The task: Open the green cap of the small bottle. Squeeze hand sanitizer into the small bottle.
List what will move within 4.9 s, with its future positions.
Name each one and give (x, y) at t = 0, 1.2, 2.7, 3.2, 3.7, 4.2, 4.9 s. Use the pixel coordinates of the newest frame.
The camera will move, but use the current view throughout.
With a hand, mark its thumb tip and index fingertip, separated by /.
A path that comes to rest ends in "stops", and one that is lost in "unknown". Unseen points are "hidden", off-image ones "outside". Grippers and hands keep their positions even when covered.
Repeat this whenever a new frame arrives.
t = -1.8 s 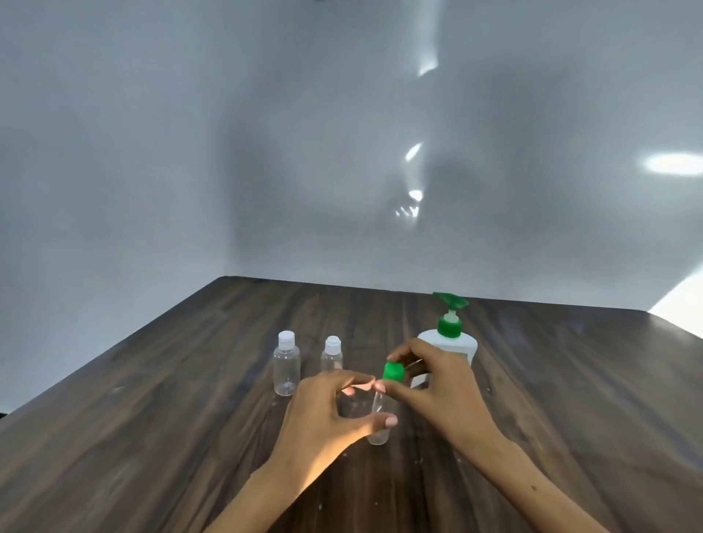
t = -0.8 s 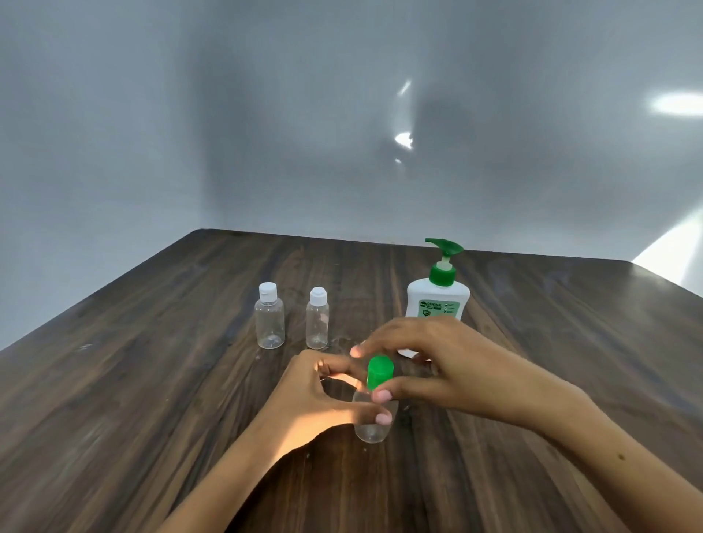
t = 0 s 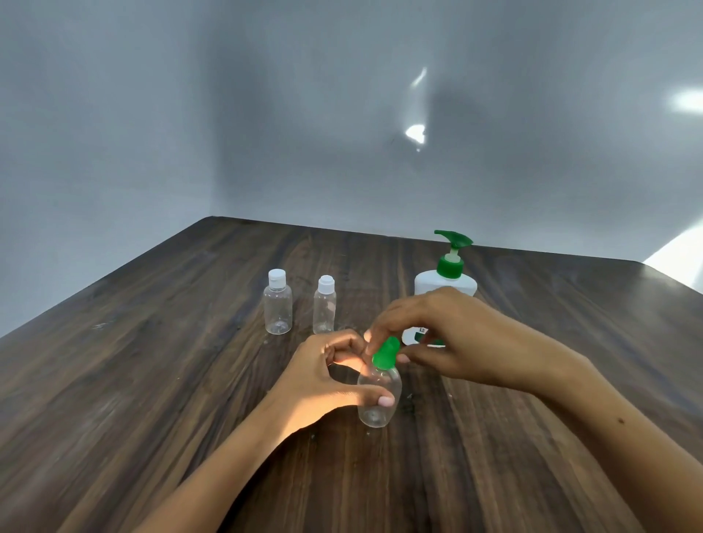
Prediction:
small clear bottle: (379, 398) (381, 396) (361, 382) (354, 377) (354, 377) (356, 379) (359, 373)
green bottle cap: (386, 353) (397, 355) (469, 392) stops
white sanitizer pump bottle: (443, 299) (443, 299) (443, 299) (421, 320) (421, 363) (423, 367) (426, 366)
left hand: (390, 393)/(381, 359) (388, 388)/(378, 368) (368, 384)/(379, 355) (373, 374)/(363, 348) (365, 378)/(362, 347) (369, 392)/(370, 343) (376, 392)/(368, 338)
right hand: (382, 357)/(359, 338) (407, 360)/(390, 356) (444, 319)/(480, 281) (416, 327)/(433, 300) (444, 371)/(427, 303) (429, 320)/(418, 264) (422, 317)/(418, 268)

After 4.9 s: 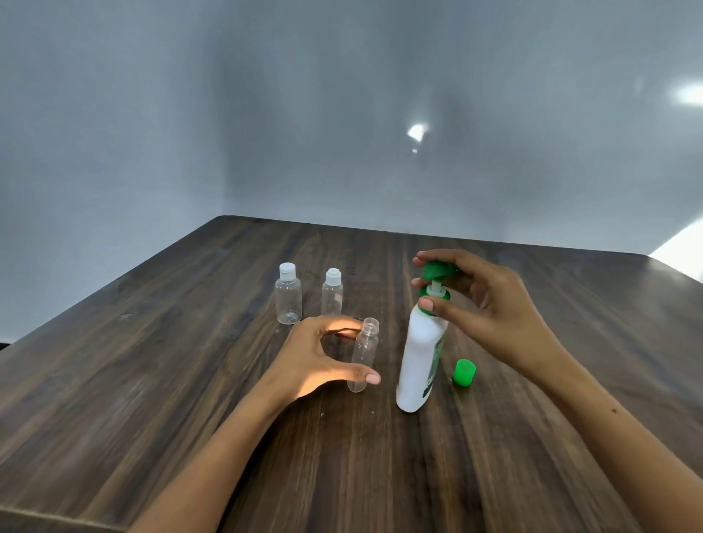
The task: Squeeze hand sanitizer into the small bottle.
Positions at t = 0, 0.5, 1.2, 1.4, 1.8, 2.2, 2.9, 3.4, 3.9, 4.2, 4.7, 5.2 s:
small clear bottle: (364, 357) (362, 338) (380, 307) (382, 302) (380, 301) stops
left hand: (379, 374)/(372, 325) (383, 356)/(375, 312) (411, 320)/(390, 273) (410, 316)/(391, 271) stops
right hand: (421, 304)/(416, 258) (453, 284)/(433, 255) (433, 276)/(419, 247) (430, 282)/(411, 249) (436, 285)/(420, 244) (436, 286)/(412, 250) (431, 288)/(408, 258) (444, 286)/(412, 247) (431, 298)/(419, 269) (431, 296)/(420, 264) (438, 297)/(418, 263) (436, 297)/(417, 259)

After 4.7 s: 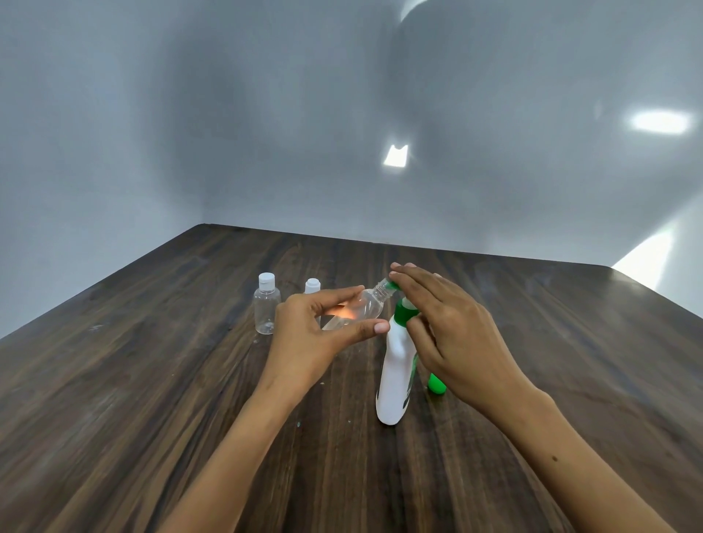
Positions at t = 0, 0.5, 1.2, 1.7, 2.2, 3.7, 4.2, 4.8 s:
right hand: (411, 307)/(393, 274) (409, 307)/(392, 270) (398, 295)/(387, 260) (401, 308)/(388, 264) (400, 312)/(388, 263) (391, 301)/(384, 274) (402, 302)/(387, 265) (392, 302)/(383, 274)

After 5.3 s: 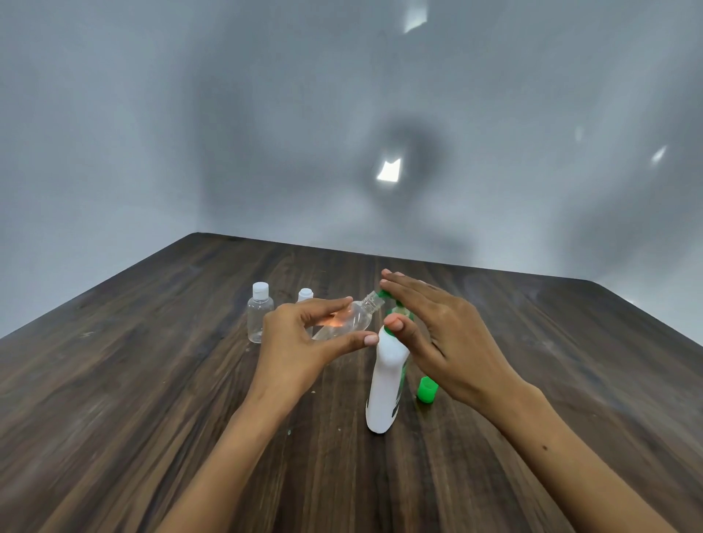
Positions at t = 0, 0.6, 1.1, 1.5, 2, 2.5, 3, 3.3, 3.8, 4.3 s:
right hand: (386, 309)/(376, 277) (380, 309)/(372, 282) (387, 313)/(377, 277) (382, 313)/(375, 280) (380, 321)/(377, 283) (382, 318)/(375, 276) (375, 327)/(374, 277) (387, 318)/(378, 273) (384, 315)/(377, 280) (379, 318)/(375, 286)

